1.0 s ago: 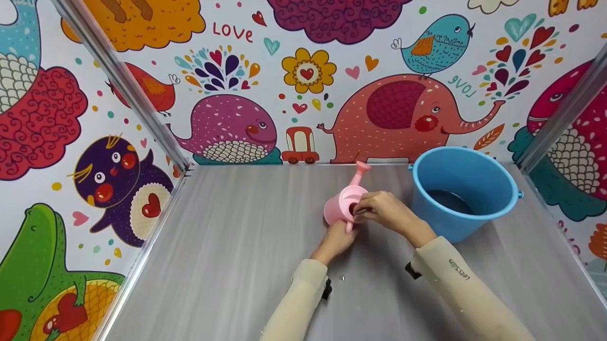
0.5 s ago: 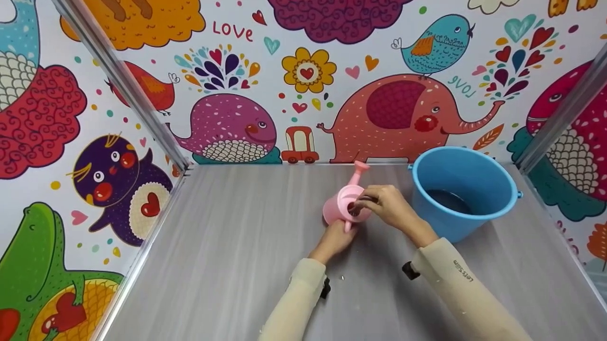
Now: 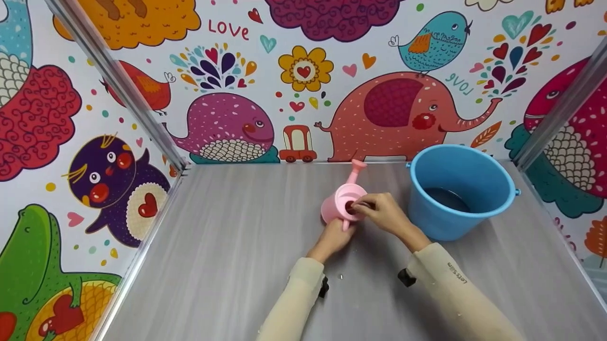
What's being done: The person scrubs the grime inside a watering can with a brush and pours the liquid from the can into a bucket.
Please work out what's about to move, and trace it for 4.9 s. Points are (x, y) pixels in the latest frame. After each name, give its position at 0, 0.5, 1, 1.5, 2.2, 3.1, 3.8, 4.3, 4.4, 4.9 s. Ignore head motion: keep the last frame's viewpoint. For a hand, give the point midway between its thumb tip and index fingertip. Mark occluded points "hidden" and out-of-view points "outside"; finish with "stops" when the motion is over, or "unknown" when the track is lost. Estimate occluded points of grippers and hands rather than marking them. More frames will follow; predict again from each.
small mauve scrub brush: (358, 206) (362, 206) (359, 207) (363, 206) (365, 207) (402, 223) (381, 230) (386, 240) stops
right hand: (353, 210) (366, 201) (355, 209) (370, 205) (369, 206) (409, 224) (380, 250) (394, 219) (413, 204) (480, 198)

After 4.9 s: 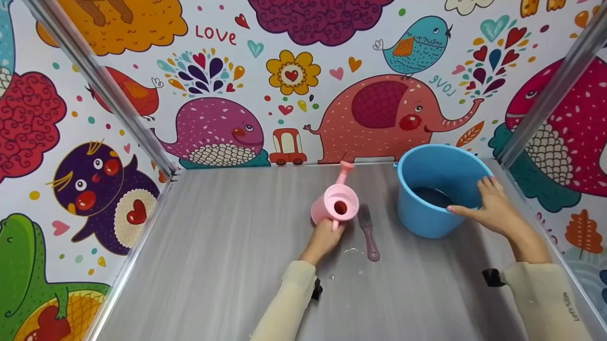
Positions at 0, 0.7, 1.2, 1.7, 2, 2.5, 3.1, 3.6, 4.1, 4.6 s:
pink watering can: (336, 206) (362, 157) (410, 122) (445, 121) (454, 125) (459, 133) (447, 148) (417, 138) (356, 145) hidden
left hand: (340, 232) (364, 191) (408, 158) (429, 155) (429, 153) (428, 154) (421, 169) (424, 181) (374, 175) unknown

